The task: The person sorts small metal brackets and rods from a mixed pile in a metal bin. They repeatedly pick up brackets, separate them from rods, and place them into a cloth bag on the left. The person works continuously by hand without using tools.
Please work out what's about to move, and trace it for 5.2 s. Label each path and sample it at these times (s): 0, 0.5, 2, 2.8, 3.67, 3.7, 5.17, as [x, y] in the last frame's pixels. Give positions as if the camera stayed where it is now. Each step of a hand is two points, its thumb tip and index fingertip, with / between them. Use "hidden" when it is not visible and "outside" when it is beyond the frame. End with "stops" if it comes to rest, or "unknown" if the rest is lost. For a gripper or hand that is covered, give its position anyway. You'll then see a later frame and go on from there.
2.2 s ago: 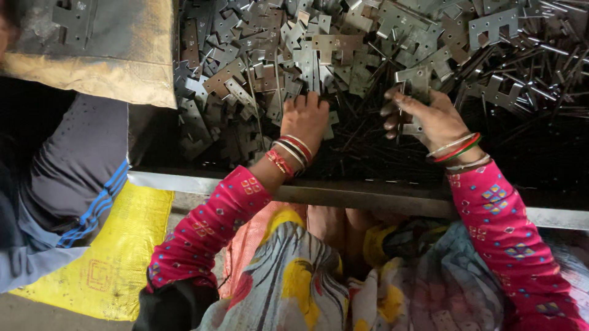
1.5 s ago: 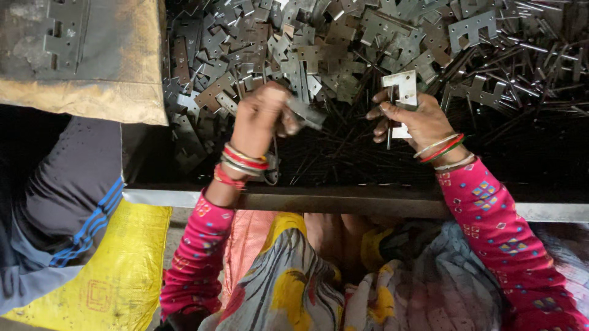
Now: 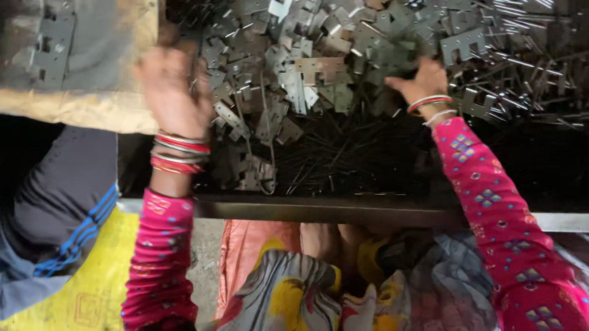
greenish steel hinge bracket: hidden [331, 81] [503, 67] [391, 79] [480, 54] [480, 60] hidden
notched steel hinge bracket: hidden hidden [322, 85] [323, 91] [288, 74] [286, 76] hidden
notched steel hinge bracket: hidden hidden hidden [441, 83] [441, 83] [441, 83] [408, 84]
left hand: [193, 76]/[180, 53] [313, 124]/[318, 108] [343, 118]/[352, 110] [322, 90]/[309, 89] [281, 67]/[286, 66] [279, 67]/[286, 65] unknown
right hand: [386, 81]/[418, 68] [353, 115]/[351, 104] [496, 64]/[492, 62] [386, 96]/[401, 83] [450, 52]/[453, 50] [459, 52]/[457, 49] [455, 61]/[451, 52]

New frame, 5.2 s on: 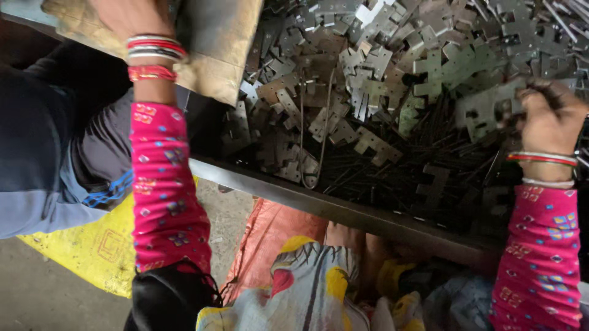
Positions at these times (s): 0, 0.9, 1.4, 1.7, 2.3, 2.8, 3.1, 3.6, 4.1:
notched steel hinge bracket: [491, 108] [405, 127] [539, 99] [411, 115] [290, 70] [192, 33] [137, 12] stops
brownish hinge bracket: [377, 147] [372, 118] [351, 88] [387, 116] [263, 66] [149, 21] stops
notched steel hinge bracket: [433, 187] [433, 187] [433, 187] [433, 187] [433, 187] [421, 162] [518, 133] [377, 166] [464, 132]
notched steel hinge bracket: hidden hidden hidden hidden hidden hidden hidden [351, 125] [328, 95]
right hand: [528, 97]/[527, 87] [396, 143]/[403, 129] [513, 91]/[493, 91] [401, 124]/[400, 107] [429, 177]/[441, 158] [440, 159]/[440, 152] [566, 104]/[540, 111] [386, 172]/[379, 160] [452, 124]/[434, 116]

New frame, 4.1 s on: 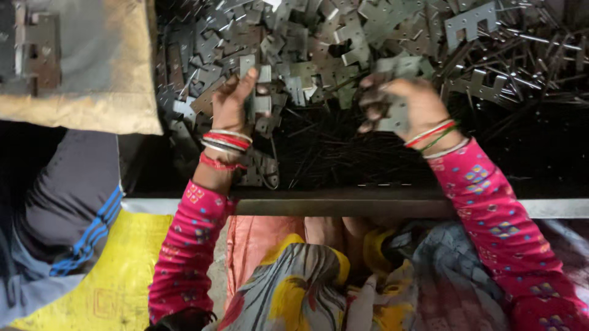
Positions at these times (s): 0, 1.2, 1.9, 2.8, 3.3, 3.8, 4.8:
notched steel hinge bracket: [399, 92] hidden [42, 55] hidden hidden hidden hidden
notched steel hinge bracket: [257, 90] hidden [19, 57] hidden hidden hidden hidden
notched steel hinge bracket: hidden [417, 114] [462, 82] [439, 63] [344, 93] [255, 80] [61, 53]
notched steel hinge bracket: hidden hidden [270, 70] [263, 77] [335, 98] [244, 83] [41, 50]
notched steel hinge bracket: hidden hidden hidden hidden hidden [411, 131] [392, 104]
left hand: [256, 74]/[261, 75] [61, 48]/[45, 43] [285, 96]/[283, 84] [257, 71]/[263, 67] [329, 116]/[326, 90] [64, 40]/[57, 38] [308, 77]/[301, 66]
right hand: [388, 86]/[370, 83] [450, 103]/[451, 99] [514, 47]/[478, 50] [412, 77]/[412, 71] [344, 123]/[350, 90] [413, 143]/[418, 126] [381, 118]/[387, 104]

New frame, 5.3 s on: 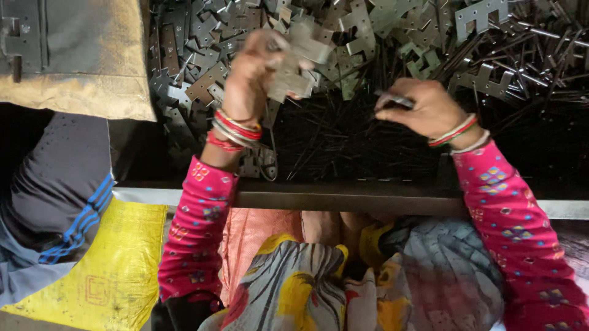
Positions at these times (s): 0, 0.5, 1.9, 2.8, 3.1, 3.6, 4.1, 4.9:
notched steel hinge bracket: [396, 98] [370, 97] [24, 43] [24, 43] hidden hidden hidden hidden
notched steel hinge bracket: [296, 64] [329, 77] outside outside hidden hidden hidden hidden
notched steel hinge bracket: hidden hidden [494, 56] [397, 78] [430, 71] [285, 52] outside outside
notched steel hinge bracket: hidden hidden hidden [279, 71] [284, 66] [274, 52] [163, 47] outside
greenish steel hinge bracket: [420, 61] [420, 61] [420, 61] hidden hidden hidden [418, 55] [441, 62]
left hand: [271, 48]/[282, 43] [333, 96]/[324, 65] [310, 82]/[316, 68] [277, 57]/[280, 51] [276, 57]/[283, 53] [260, 81]/[259, 50] [88, 35]/[56, 14] [305, 92]/[314, 83]
right hand: [385, 114]/[385, 103] [382, 72]/[359, 72] [519, 26]/[482, 40] [375, 96]/[381, 84] [423, 51]/[411, 47] [383, 83]/[389, 64] [431, 79]/[422, 59] [439, 40]/[426, 44]

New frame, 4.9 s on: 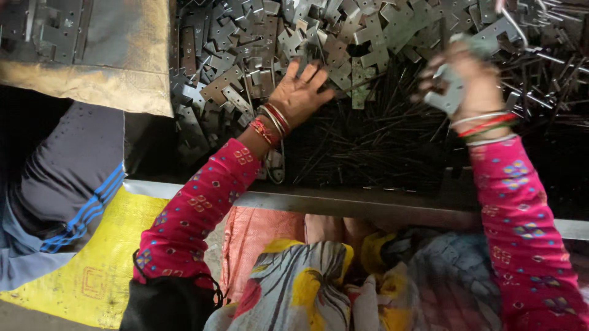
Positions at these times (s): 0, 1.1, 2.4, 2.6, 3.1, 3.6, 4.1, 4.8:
greenish steel hinge bracket: [456, 78] [385, 97] [59, 31] [59, 31] [59, 31] hidden hidden hidden
notched steel hinge bracket: hidden [328, 74] [39, 28] [39, 28] [39, 28] hidden hidden hidden
bluish steel hinge bracket: [495, 33] [495, 33] [475, 40] [545, 52] hidden hidden hidden hidden
notched steel hinge bracket: hidden hidden hidden hidden [360, 86] [334, 68] [287, 47] [33, 31]
notched steel hinge bracket: hidden hidden hidden hidden [404, 80] [442, 79] [297, 45] [53, 30]
notched steel hinge bracket: hidden hidden hidden hidden hidden hidden [392, 34] [379, 45]
left hand: [319, 99]/[328, 91] [328, 92]/[318, 64] [347, 89]/[353, 75] [363, 105]/[372, 92] [349, 73]/[346, 69] [339, 67]/[333, 53] [273, 71]/[266, 38] [272, 58]/[275, 31]
right hand: [454, 58]/[441, 60] [381, 79]/[365, 77] [531, 41]/[526, 37] outside/[578, 27] [396, 84]/[414, 78] [437, 61]/[421, 64] [384, 59]/[405, 50] [397, 41]/[400, 35]

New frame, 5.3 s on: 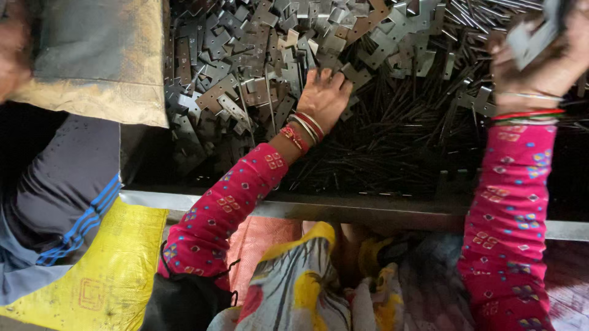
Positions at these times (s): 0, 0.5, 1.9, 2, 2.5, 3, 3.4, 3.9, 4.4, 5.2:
notched steel hinge bracket: [536, 35] [382, 77] hidden hidden hidden hidden hidden hidden hidden hidden
notched steel hinge bracket: hidden hidden [391, 48] [393, 47] [442, 23] [354, 85] [409, 49] [297, 84] [56, 25] hidden
notched steel hinge bracket: hidden hidden [310, 110] [310, 110] [306, 99] [284, 89] [262, 60] [288, 85] hidden hidden
shiny steel hinge bracket: hidden hidden hidden hidden hidden hidden hidden [392, 46] [400, 43] [439, 39]
left hand: [340, 96]/[341, 88] [332, 85]/[331, 79] [81, 16]/[68, 12] [113, 22]/[83, 10] [316, 106]/[324, 96] [264, 81]/[274, 70] [254, 69]/[239, 55] [282, 100]/[279, 82] [64, 30]/[35, 14] [320, 107]/[333, 98]
right hand: [572, 12]/[543, 20] [374, 87]/[390, 78] [383, 89]/[374, 65] [381, 87]/[376, 63] [411, 40]/[413, 33] [364, 99]/[361, 79] [408, 29]/[389, 36] [342, 80]/[360, 62] [402, 71]/[432, 39] [445, 31]/[439, 25]

